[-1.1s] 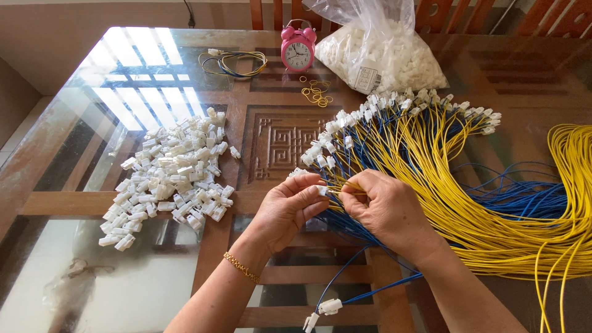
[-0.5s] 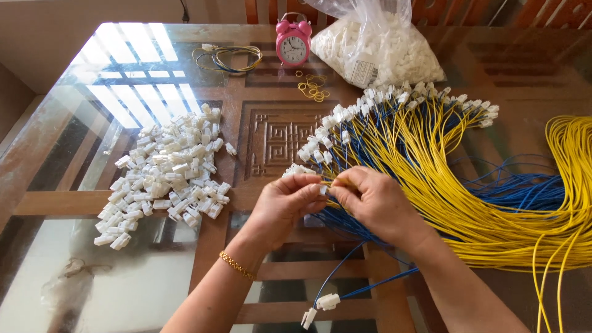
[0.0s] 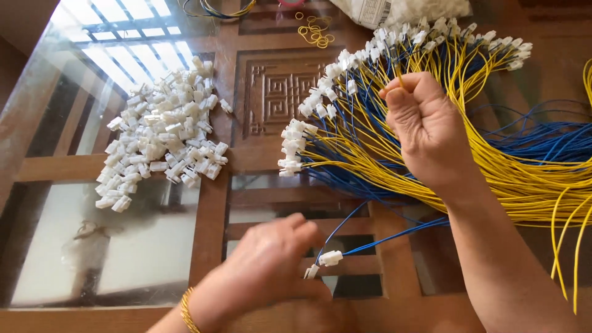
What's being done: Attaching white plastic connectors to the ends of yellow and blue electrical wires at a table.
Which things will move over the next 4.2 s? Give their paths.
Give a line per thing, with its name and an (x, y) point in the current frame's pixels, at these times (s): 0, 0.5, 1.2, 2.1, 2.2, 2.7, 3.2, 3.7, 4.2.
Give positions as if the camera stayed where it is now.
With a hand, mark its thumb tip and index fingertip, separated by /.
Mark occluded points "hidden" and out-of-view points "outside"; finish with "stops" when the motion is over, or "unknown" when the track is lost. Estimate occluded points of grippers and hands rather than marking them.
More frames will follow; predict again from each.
white connector on blue wire: (312, 271) (313, 208) (314, 130) (319, 128) (320, 128) (321, 129) (324, 130) (326, 132) hidden
yellow wire: (400, 81) (358, 122) (339, 128) (341, 128) (341, 129) (338, 130) (340, 127) (338, 129) hidden
left hand: (324, 300)/(312, 246) (293, 170)/(300, 162) (305, 126)/(312, 120) (309, 125)/(312, 108) (310, 125)/(313, 108) (313, 126)/(316, 111) (316, 128)/(317, 112) (322, 131)/(322, 119) (349, 274)/(340, 225)
right hand: (392, 95)/(386, 98) (356, 124)/(350, 131) (349, 134)/(349, 135) (358, 129)/(353, 137) (359, 128)/(353, 135) (351, 131)/(349, 137) (350, 130)/(349, 134) (342, 129)/(341, 134) (401, 93)/(399, 88)

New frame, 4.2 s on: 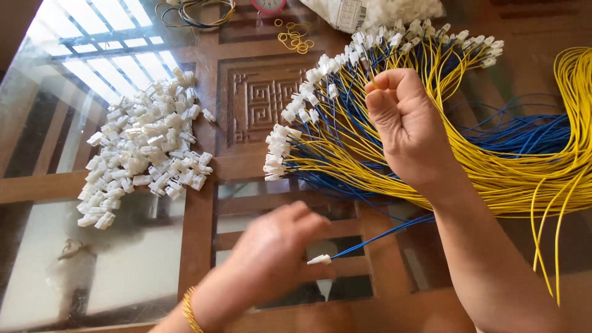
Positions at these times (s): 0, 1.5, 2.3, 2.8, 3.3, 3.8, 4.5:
white connector on blue wire: (320, 260) (314, 145) (319, 149) (318, 150) (313, 146) (311, 122) (309, 130)
yellow wire: (372, 74) (342, 146) (340, 146) (336, 146) (325, 140) (321, 122) (316, 126)
left hand: (336, 276)/(325, 229) (308, 144)/(314, 127) (309, 138)/(320, 141) (310, 137)/(319, 143) (305, 133)/(312, 140) (305, 110)/(311, 117) (300, 120)/(308, 124)
right hand: (372, 97)/(371, 92) (354, 148)/(353, 158) (354, 150)/(353, 156) (349, 149)/(348, 154) (334, 137)/(330, 141) (326, 120)/(328, 123) (321, 126)/(322, 129)

